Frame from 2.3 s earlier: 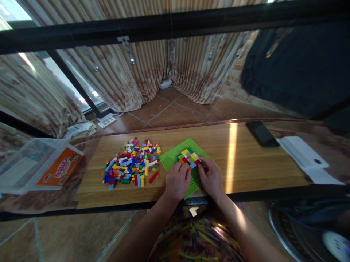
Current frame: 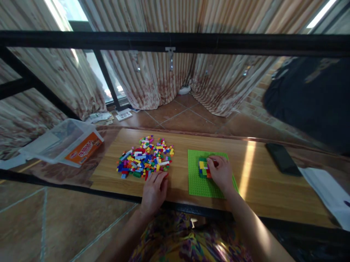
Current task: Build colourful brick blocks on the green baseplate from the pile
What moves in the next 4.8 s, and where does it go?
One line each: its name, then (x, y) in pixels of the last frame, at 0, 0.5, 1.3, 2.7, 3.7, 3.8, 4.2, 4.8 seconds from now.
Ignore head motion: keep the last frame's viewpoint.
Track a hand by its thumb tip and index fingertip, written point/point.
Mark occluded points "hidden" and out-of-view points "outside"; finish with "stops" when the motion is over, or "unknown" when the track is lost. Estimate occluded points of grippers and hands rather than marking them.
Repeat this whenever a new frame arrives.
long yellow brick: hidden hidden hidden (180, 174) (173, 174) stops
left hand: (165, 180)/(169, 175) (162, 176)/(167, 172) (158, 149)/(159, 148) (177, 177)/(181, 177) (142, 164)/(145, 161) (144, 163)/(147, 160) (150, 159)/(152, 156) (191, 176)/(194, 172)

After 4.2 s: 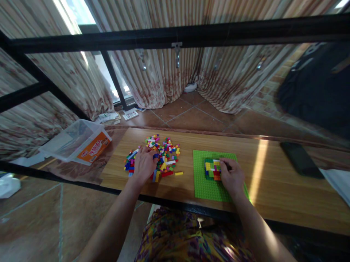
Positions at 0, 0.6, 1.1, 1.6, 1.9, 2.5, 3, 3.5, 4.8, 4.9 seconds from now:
small blue brick: hidden (200, 171) (208, 173) stops
left hand: (156, 158)/(158, 155) (198, 175)/(201, 172) (205, 178)/(209, 173) (204, 177)/(208, 170) (205, 174)/(208, 168) (205, 170)/(206, 164) (204, 169)/(205, 164) (202, 169)/(203, 163) (164, 162)/(163, 157) (163, 161)/(163, 157)

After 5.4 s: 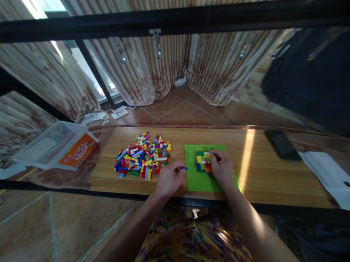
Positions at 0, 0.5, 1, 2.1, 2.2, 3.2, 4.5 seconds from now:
small blue brick: (185, 168) (202, 170) (202, 169) (200, 168) (200, 168) (200, 168) hidden
left hand: (183, 169)/(185, 170) (199, 173)/(201, 171) (198, 173)/(200, 172) (199, 173)/(200, 172) (199, 173)/(200, 172) (198, 170)/(200, 172) (194, 170)/(196, 166)
right hand: (212, 154)/(209, 154) (212, 153)/(209, 153) (207, 159)/(208, 151) (206, 169)/(205, 153) (205, 168)/(205, 153) (206, 169)/(205, 154) (216, 170)/(224, 162)

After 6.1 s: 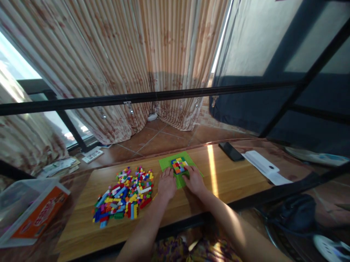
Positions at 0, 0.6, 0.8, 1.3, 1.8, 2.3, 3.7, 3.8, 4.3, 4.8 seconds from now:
green baseplate with brick block: (179, 168) (197, 187) (186, 191) (188, 174) (183, 189) stops
left hand: (174, 178)/(174, 170) (192, 201)/(192, 189) (180, 208)/(180, 193) (182, 185)/(181, 175) (174, 206)/(175, 189) (174, 204)/(176, 189) (176, 201)/(177, 189) stops
right hand: (186, 176)/(184, 167) (205, 197)/(204, 185) (194, 200)/(191, 188) (193, 182)/(193, 172) (189, 178)/(189, 176) (168, 175)/(172, 165) (174, 172)/(172, 171) (174, 173)/(171, 174) stops

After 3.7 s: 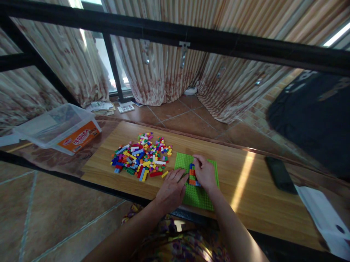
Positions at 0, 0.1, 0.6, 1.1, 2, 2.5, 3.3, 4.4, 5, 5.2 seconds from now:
black smartphone: (280, 175) (280, 175) (280, 175) (280, 175) (280, 169) (275, 165) (255, 170) (253, 177) (251, 178) (250, 177)
left hand: (184, 187)/(190, 177) (184, 188)/(190, 177) (184, 187)/(190, 177) (184, 187)/(190, 177) (183, 183)/(188, 176) (180, 181)/(187, 174) (183, 182)/(188, 174) stops
right hand: (195, 159)/(192, 157) (194, 160)/(190, 159) (193, 161)/(189, 160) (193, 161)/(189, 160) (273, 173)/(300, 178) (265, 167)/(284, 170) (251, 176)/(266, 173) (252, 182)/(250, 179) (264, 173)/(257, 179) (263, 180)/(265, 181)

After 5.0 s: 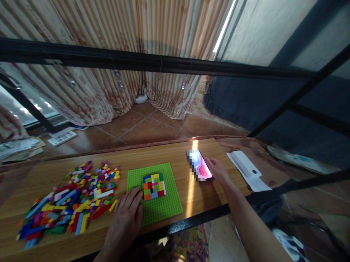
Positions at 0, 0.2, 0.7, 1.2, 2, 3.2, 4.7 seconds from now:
black smartphone: (200, 165) (198, 165) (200, 166) (201, 165) (201, 165) (199, 166) (222, 160)
right hand: (205, 158)/(204, 164) (205, 164)/(210, 163) (197, 179)/(212, 168) (203, 181)/(215, 170) (204, 185)/(215, 175) (200, 178)/(208, 170) (221, 169)/(234, 162)

